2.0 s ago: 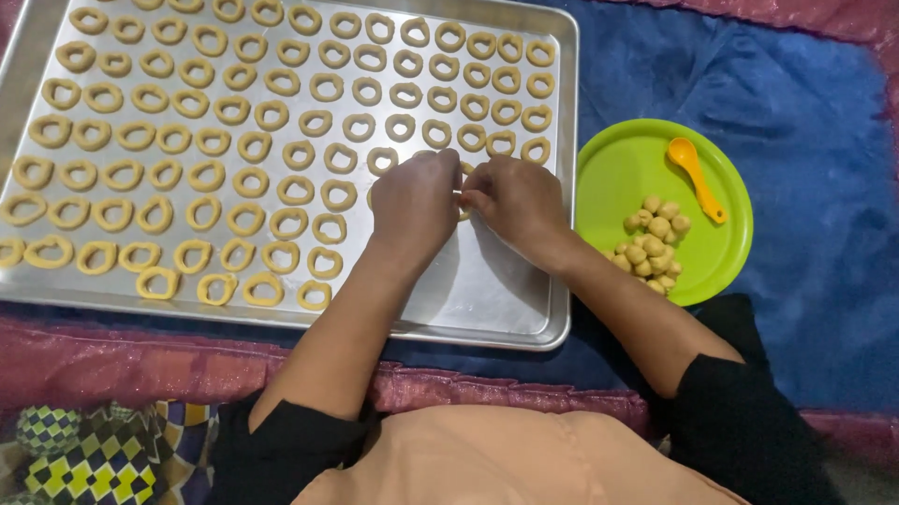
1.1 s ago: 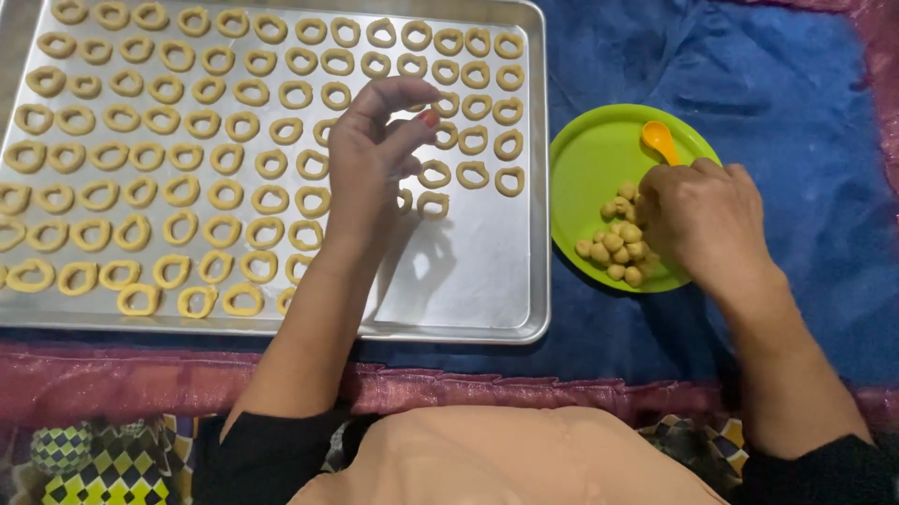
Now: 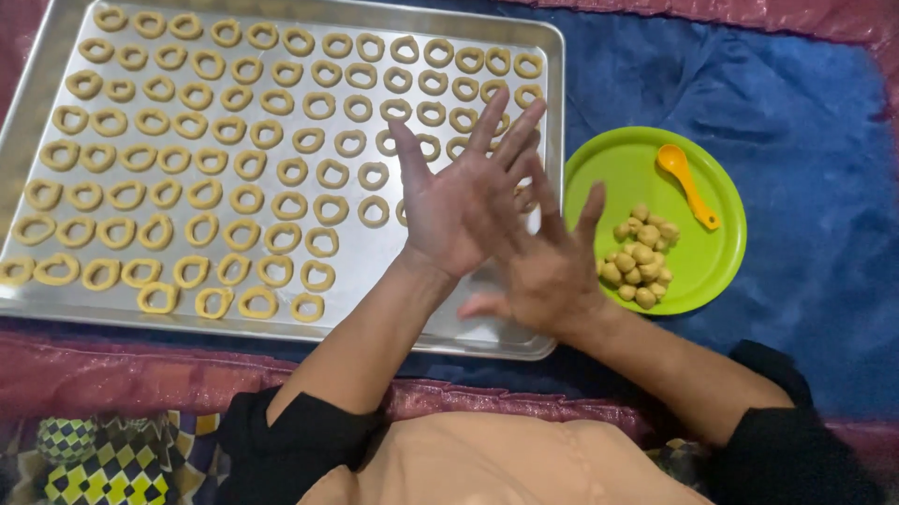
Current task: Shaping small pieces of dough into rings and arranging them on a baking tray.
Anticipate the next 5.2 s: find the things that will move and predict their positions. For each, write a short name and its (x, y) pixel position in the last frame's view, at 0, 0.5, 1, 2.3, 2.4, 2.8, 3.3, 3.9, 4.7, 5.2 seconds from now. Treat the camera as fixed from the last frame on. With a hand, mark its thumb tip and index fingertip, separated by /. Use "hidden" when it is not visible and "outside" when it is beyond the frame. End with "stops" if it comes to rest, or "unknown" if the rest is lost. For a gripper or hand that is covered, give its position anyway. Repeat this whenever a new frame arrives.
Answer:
small yellow dough piece: hidden hidden hidden (505, 213) (482, 213) (458, 221) (498, 218) (481, 203) (463, 206) (451, 209)
left hand: (389, 126)/(507, 88) (391, 120)/(505, 92) (397, 132)/(524, 99) (420, 130)/(557, 121) (417, 131)/(551, 118) (408, 130)/(518, 110) (410, 131)/(554, 119) (404, 133)/(526, 108) (414, 133)/(525, 115) (404, 129)/(521, 107)
right hand: (451, 304)/(463, 196) (441, 345)/(445, 230) (461, 312)/(465, 195) (516, 259)/(527, 131) (481, 310)/(473, 188) (454, 331)/(448, 224) (507, 253)/(520, 126) (464, 304)/(463, 184) (451, 331)/(447, 219) (459, 329)/(445, 216)

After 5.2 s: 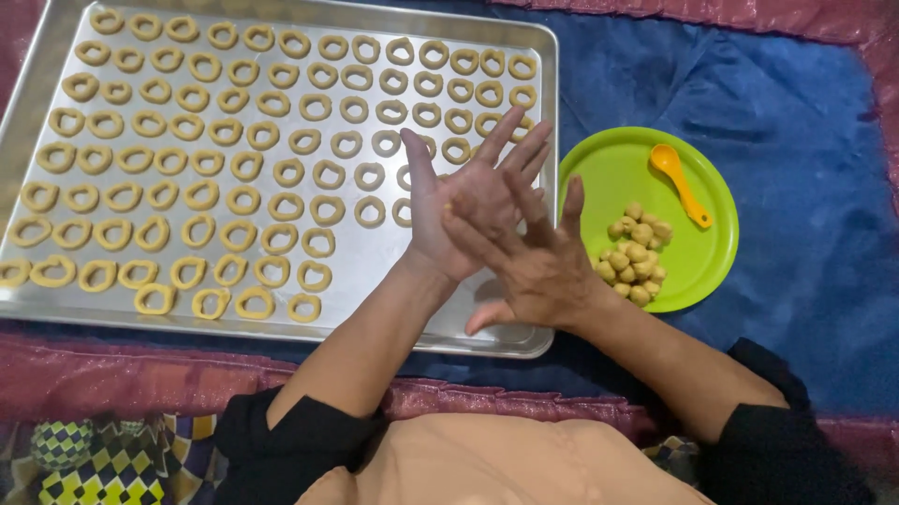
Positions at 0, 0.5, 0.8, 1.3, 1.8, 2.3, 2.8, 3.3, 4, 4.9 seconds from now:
small yellow dough piece: (449, 210) (460, 208) (466, 206) (478, 203) (503, 180) (529, 155) (506, 183) (490, 194) (476, 223) (480, 220)
left hand: (402, 131)/(518, 109) (411, 132)/(526, 114) (408, 130)/(522, 111) (411, 135)/(539, 116) (456, 138)/(558, 139) (518, 141)/(533, 146) (485, 167)/(473, 150) (482, 197)/(483, 182) (454, 213)/(463, 192) (508, 157)/(512, 128)
right hand: (457, 330)/(443, 218) (451, 336)/(445, 225) (449, 331)/(445, 219) (470, 299)/(474, 177) (495, 216)/(488, 195) (502, 205)/(510, 162) (532, 186)/(524, 164) (496, 179)/(498, 170) (485, 210)/(487, 205) (638, 214)/(636, 202)

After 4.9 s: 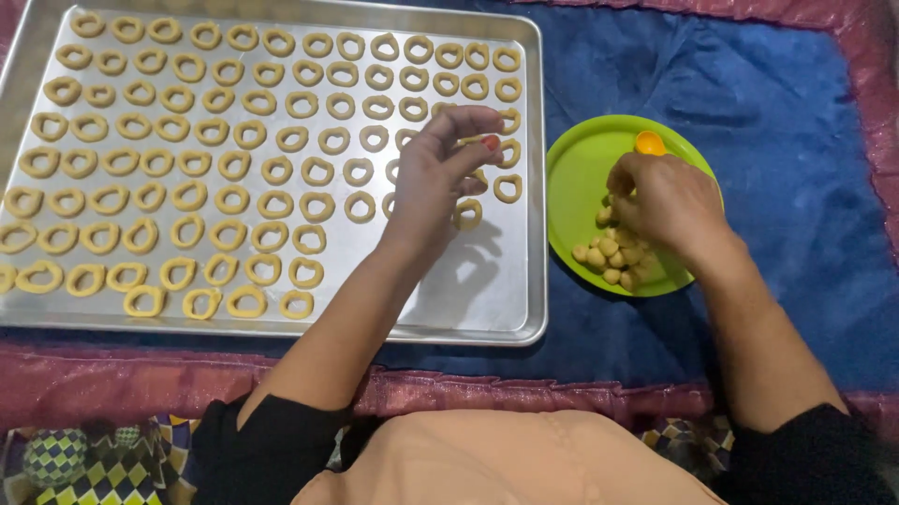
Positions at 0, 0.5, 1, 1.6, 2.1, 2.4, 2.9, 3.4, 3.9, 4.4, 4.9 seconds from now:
left hand: (493, 148)/(496, 119) (367, 137)/(459, 89) (341, 145)/(445, 93) (359, 143)/(468, 105) (361, 133)/(458, 111) (359, 133)/(460, 105) (363, 132)/(478, 102) (375, 128)/(496, 109) (364, 131)/(485, 102) (363, 130)/(476, 104) (364, 135)/(477, 105)
right hand: (627, 202)/(625, 191) (455, 317)/(446, 223) (434, 360)/(415, 238) (430, 308)/(426, 202) (426, 333)/(415, 228) (428, 320)/(414, 217) (445, 315)/(417, 209) (478, 287)/(452, 161) (440, 302)/(423, 200) (433, 329)/(411, 226) (439, 312)/(417, 204)

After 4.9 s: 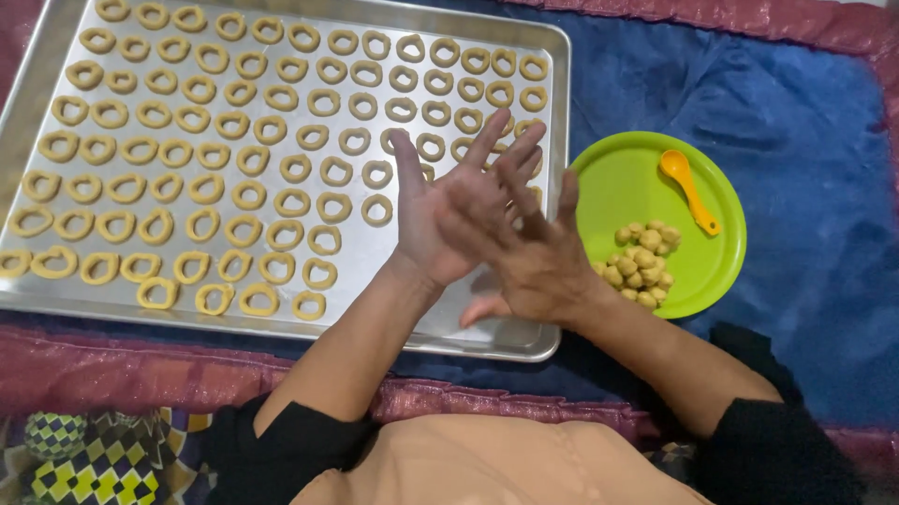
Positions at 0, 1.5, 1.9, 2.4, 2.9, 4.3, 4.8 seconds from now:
small yellow dough piece: hidden (487, 202) (497, 215) (487, 208) (478, 194) (519, 234) (522, 228)
left hand: (388, 138)/(503, 113) (437, 143)/(534, 134) (478, 148)/(540, 149) (507, 160)/(518, 142) (489, 146)/(488, 144) (513, 231)/(519, 210) (503, 215)/(513, 200)
right hand: (453, 321)/(437, 211) (473, 227)/(474, 187) (505, 195)/(504, 160) (521, 175)/(512, 171) (485, 218)/(503, 183) (536, 224)/(534, 218) (541, 222)/(537, 221)

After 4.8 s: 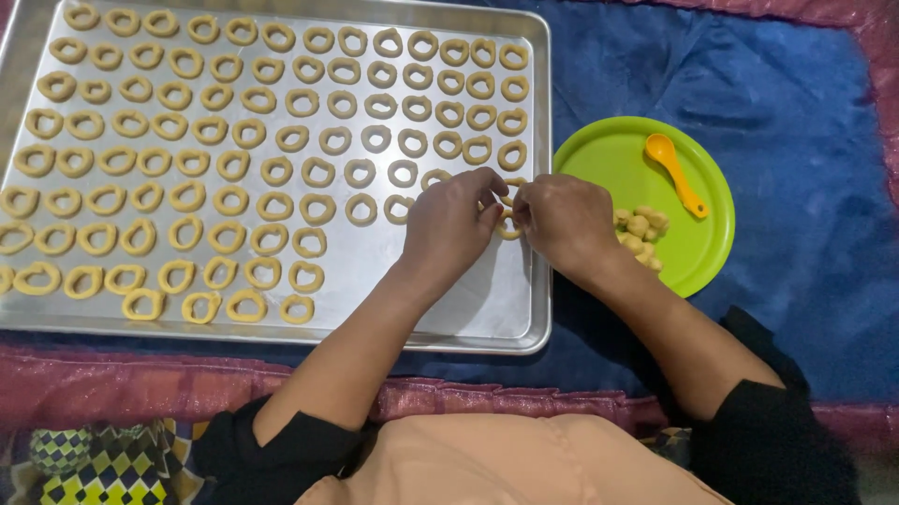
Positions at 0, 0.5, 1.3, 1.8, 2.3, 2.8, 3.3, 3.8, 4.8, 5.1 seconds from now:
left hand: (490, 211)/(499, 195) (494, 184)/(500, 166) (347, 120)/(440, 64) (344, 153)/(436, 79) (346, 150)/(453, 79) (329, 145)/(442, 83) (351, 139)/(473, 99) (345, 141)/(450, 107) (364, 140)/(473, 113) (373, 144)/(503, 119)
right hand: (529, 215)/(525, 215) (666, 214)/(646, 193) (430, 308)/(430, 207) (435, 337)/(437, 208) (425, 302)/(427, 182) (420, 333)/(409, 221) (438, 331)/(418, 223) (431, 350)/(413, 246) (434, 353)/(412, 250) (462, 310)/(435, 191)

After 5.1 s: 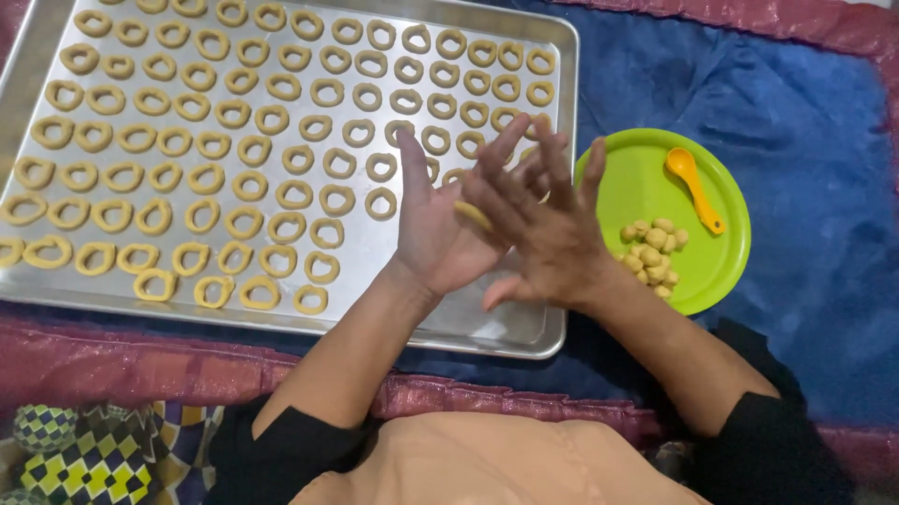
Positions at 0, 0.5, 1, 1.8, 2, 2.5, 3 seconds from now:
small yellow dough piece: (473, 215) (460, 213) (446, 211) (467, 202) (470, 204) (478, 210) (486, 216)
left hand: (395, 134)/(527, 116) (387, 133)/(509, 110) (388, 135)/(517, 111) (393, 128)/(518, 109) (387, 129)/(508, 107) (392, 129)/(504, 104) (398, 131)/(534, 114)
right hand: (475, 305)/(454, 185) (448, 295)/(442, 185) (467, 323)/(440, 205) (462, 286)/(453, 169) (454, 324)/(422, 218) (452, 340)/(426, 233) (504, 250)/(496, 125)

